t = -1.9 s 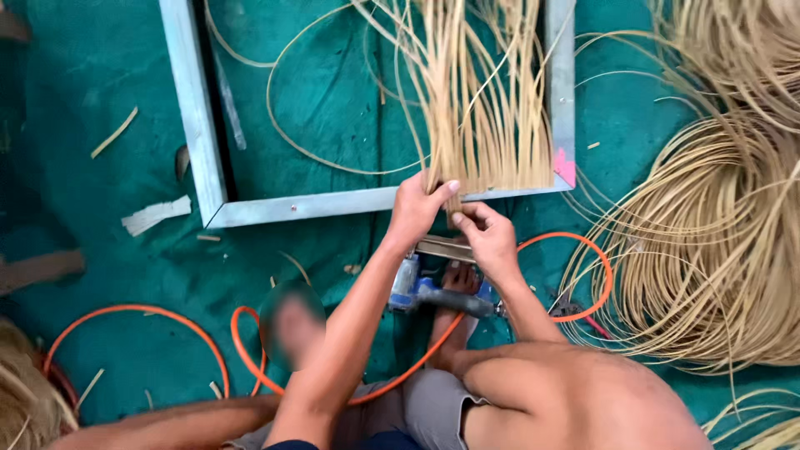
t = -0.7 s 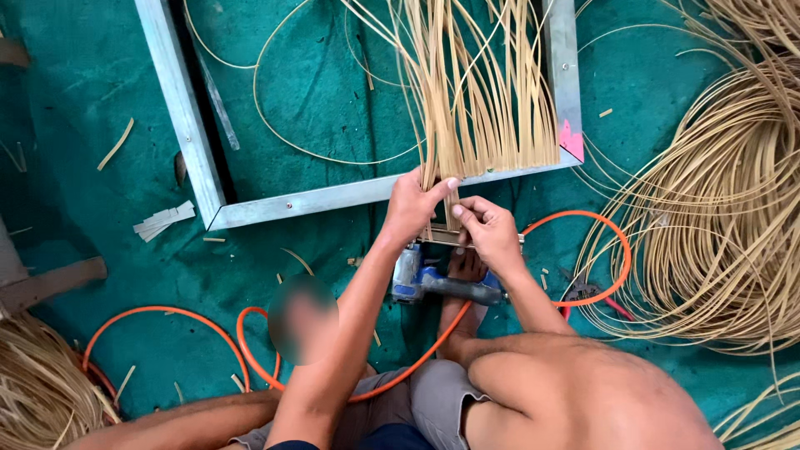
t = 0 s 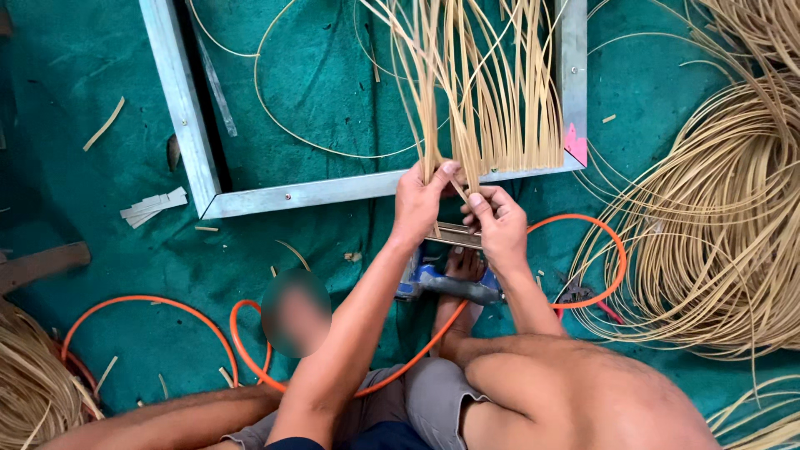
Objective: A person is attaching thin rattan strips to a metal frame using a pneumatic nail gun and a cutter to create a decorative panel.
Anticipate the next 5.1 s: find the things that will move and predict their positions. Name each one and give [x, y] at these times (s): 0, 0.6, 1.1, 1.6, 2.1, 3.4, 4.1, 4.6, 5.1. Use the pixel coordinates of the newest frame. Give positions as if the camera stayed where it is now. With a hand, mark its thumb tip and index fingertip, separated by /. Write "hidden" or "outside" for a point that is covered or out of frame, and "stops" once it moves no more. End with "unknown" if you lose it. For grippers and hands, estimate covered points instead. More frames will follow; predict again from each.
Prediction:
blue and grey pneumatic nail gun: [444, 276] [444, 276] [444, 276] [444, 276] [444, 276] [444, 276] [444, 276] [441, 267] [506, 231]
bunch of thin rattan strips: [440, 120] [445, 125] [446, 124] [444, 123] [444, 126] [438, 128] [442, 130] [446, 106] [448, 103]
left hand: [451, 162]/[454, 161] [473, 191]/[473, 180] [474, 181]/[467, 179] [467, 183]/[471, 175] [468, 189]/[454, 192] [463, 184]/[450, 194] [471, 182]/[456, 191] [457, 158]/[441, 155] [455, 159]/[443, 158]
right hand: [473, 195]/[470, 193] [469, 198]/[466, 200] [472, 198]/[465, 198] [475, 193]/[470, 197] [463, 208]/[458, 207] [462, 203]/[458, 202] [469, 203]/[466, 209] [431, 303]/[435, 270] [515, 249]/[528, 231]

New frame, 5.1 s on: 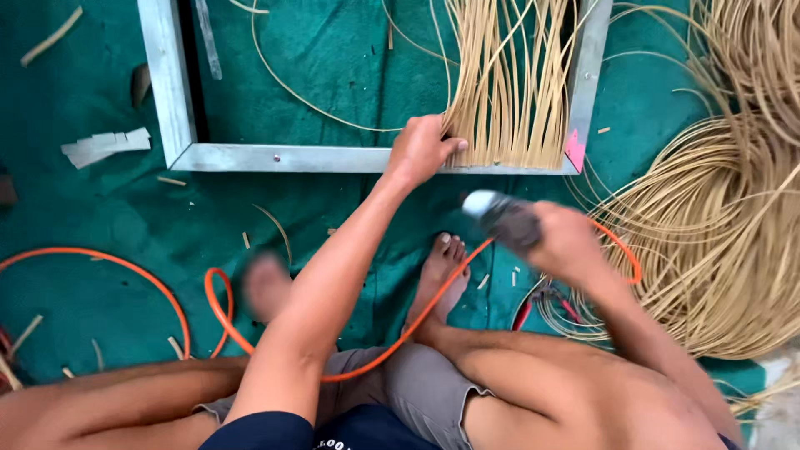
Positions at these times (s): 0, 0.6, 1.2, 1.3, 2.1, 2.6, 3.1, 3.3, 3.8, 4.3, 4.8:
blue and grey pneumatic nail gun: [510, 222] [515, 169] [520, 163] [519, 161] [512, 166] [517, 164] [502, 170] [505, 165] [501, 161] [471, 239] [434, 251]
bunch of thin rattan strips: [465, 82] [466, 84] [467, 81] [468, 81] [467, 96] [467, 88] [466, 97] [467, 86] [465, 88] [462, 76] [411, 67]
left hand: [463, 143]/[449, 140] [462, 144]/[447, 140] [465, 140]/[449, 138] [466, 141]/[449, 139] [463, 147]/[448, 140] [461, 143]/[445, 141] [460, 143]/[447, 137] [461, 140]/[448, 133] [462, 142]/[446, 136] [457, 138]/[448, 132] [421, 98]/[424, 107]
right hand: [512, 242]/[527, 226] [518, 188]/[537, 179] [516, 183]/[538, 173] [513, 181]/[536, 173] [501, 188]/[536, 184] [509, 187]/[543, 180] [499, 189]/[522, 181] [499, 185]/[526, 175] [493, 184]/[522, 174] [485, 267]/[468, 212] [426, 265]/[425, 250]

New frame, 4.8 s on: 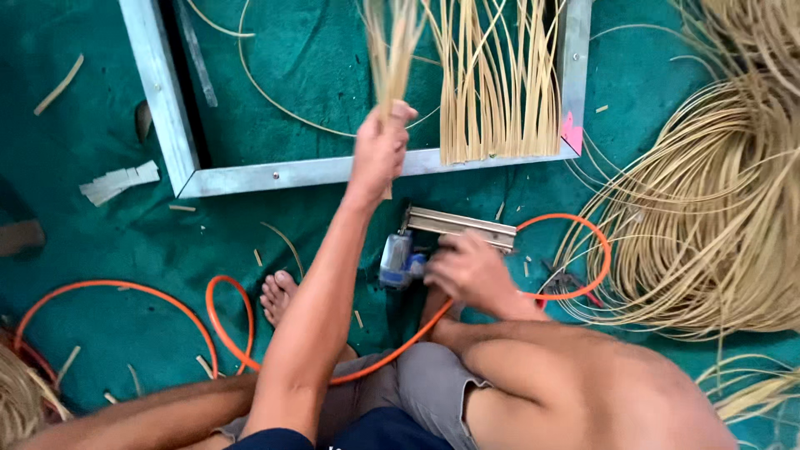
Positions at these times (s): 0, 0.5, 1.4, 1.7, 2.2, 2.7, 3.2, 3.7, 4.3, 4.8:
bunch of thin rattan strips: [391, 77] [420, 82] [436, 99] [446, 98] [444, 103] stops
left hand: [404, 106]/[409, 114] [434, 124]/[444, 119] [457, 159]/[444, 159] [448, 151]/[447, 158] [455, 155]/[450, 151] [449, 152]/[442, 152] [453, 155]/[451, 153] [468, 163]/[461, 161] [468, 162]/[459, 164] [465, 156]/[450, 161]
right hand: [430, 268]/[427, 253] [456, 98]/[451, 115] [447, 174]/[449, 164] [455, 173]/[453, 170] [461, 171]/[457, 170] [454, 177]/[456, 169] [455, 180]/[458, 173] [462, 179]/[463, 176] [455, 185]/[451, 181] [453, 185]/[449, 185]

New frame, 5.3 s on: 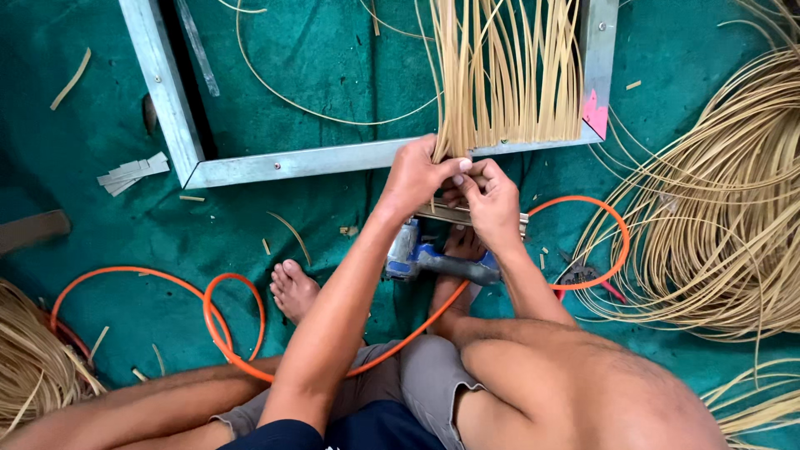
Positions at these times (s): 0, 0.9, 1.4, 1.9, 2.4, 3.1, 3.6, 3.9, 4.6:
blue and grey pneumatic nail gun: [439, 254] [501, 207] [487, 155] [482, 154] [472, 160] [471, 147] [467, 146] [445, 252] [440, 245]
bunch of thin rattan strips: [454, 95] [438, 77] [438, 70] [439, 70] [441, 82] [438, 74] [433, 69] [403, 67] [386, 53]
left hand: [468, 164]/[454, 161] [445, 132]/[428, 131] [445, 132]/[429, 129] [445, 134]/[431, 130] [446, 135]/[434, 132] [442, 136]/[431, 132] [439, 135]/[430, 134] [419, 113]/[418, 112] [393, 95]/[412, 83]
right hand: [458, 174]/[459, 173] [499, 236]/[516, 215] [484, 178]/[525, 166] [478, 175]/[516, 163] [477, 170]/[498, 157] [461, 173]/[496, 159] [468, 186]/[500, 159] [460, 285]/[430, 237] [419, 174]/[413, 152]

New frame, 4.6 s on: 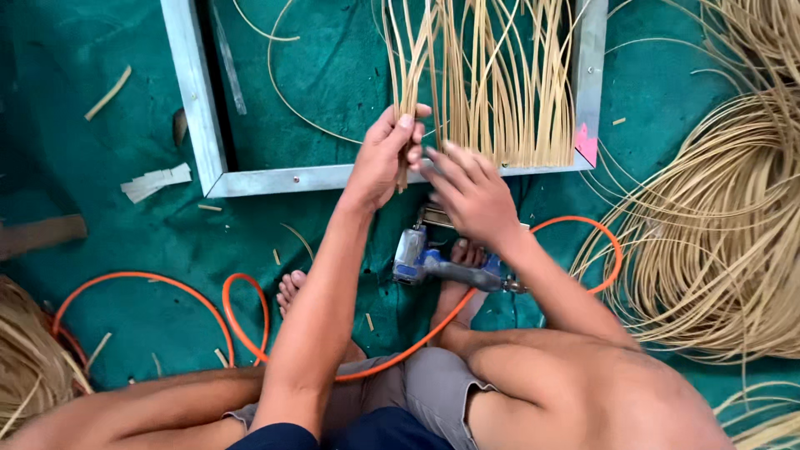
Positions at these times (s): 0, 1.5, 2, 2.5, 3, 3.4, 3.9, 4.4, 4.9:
bunch of thin rattan strips: [408, 82] [447, 118] [450, 120] [457, 123] [454, 127] stops
left hand: [411, 118]/[428, 110] [470, 165]/[461, 163] [472, 163]/[463, 159] [472, 170]/[472, 161] [479, 175]/[472, 173] [474, 176]/[458, 177] [475, 181]/[463, 178] stops
right hand: [431, 190]/[426, 170] [463, 190]/[464, 186] [474, 182]/[471, 184] [477, 185]/[478, 190] [464, 193]/[462, 194] [458, 199]/[453, 200] stops

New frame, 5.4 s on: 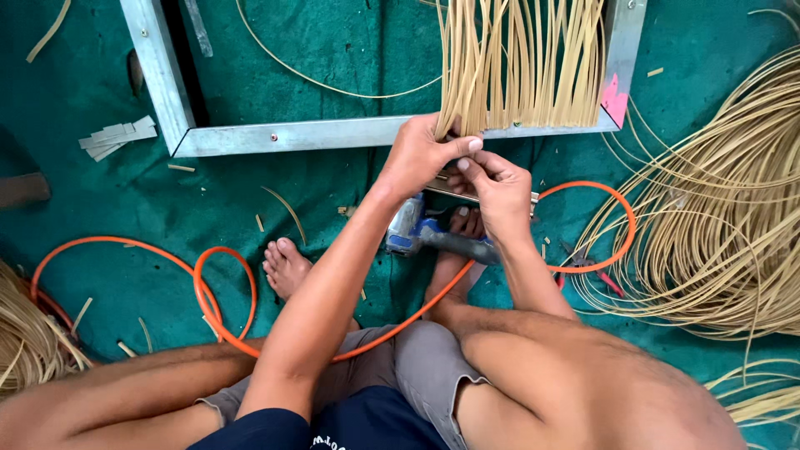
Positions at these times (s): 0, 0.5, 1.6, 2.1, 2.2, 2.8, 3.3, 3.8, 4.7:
blue and grey pneumatic nail gun: [441, 231] [441, 231] [504, 148] [493, 133] [495, 134] [491, 130] [488, 125] [481, 126] [440, 239]
bunch of thin rattan strips: [461, 85] [458, 78] [447, 46] [447, 53] [450, 56] [448, 58] [449, 55] [447, 52] [420, 24]
left hand: [482, 145]/[467, 143] [463, 139]/[449, 135] [445, 109]/[427, 110] [447, 109]/[428, 109] [446, 110]/[430, 107] [446, 109]/[425, 110] [448, 107]/[429, 106] [448, 108]/[425, 110] [431, 94]/[413, 103]
right hand: [459, 160]/[458, 159] [446, 166]/[450, 152] [499, 172]/[532, 161] [481, 162]/[515, 136] [484, 162]/[517, 136] [495, 152]/[525, 139] [482, 153]/[514, 135] [472, 160]/[507, 136] [453, 265]/[427, 220]

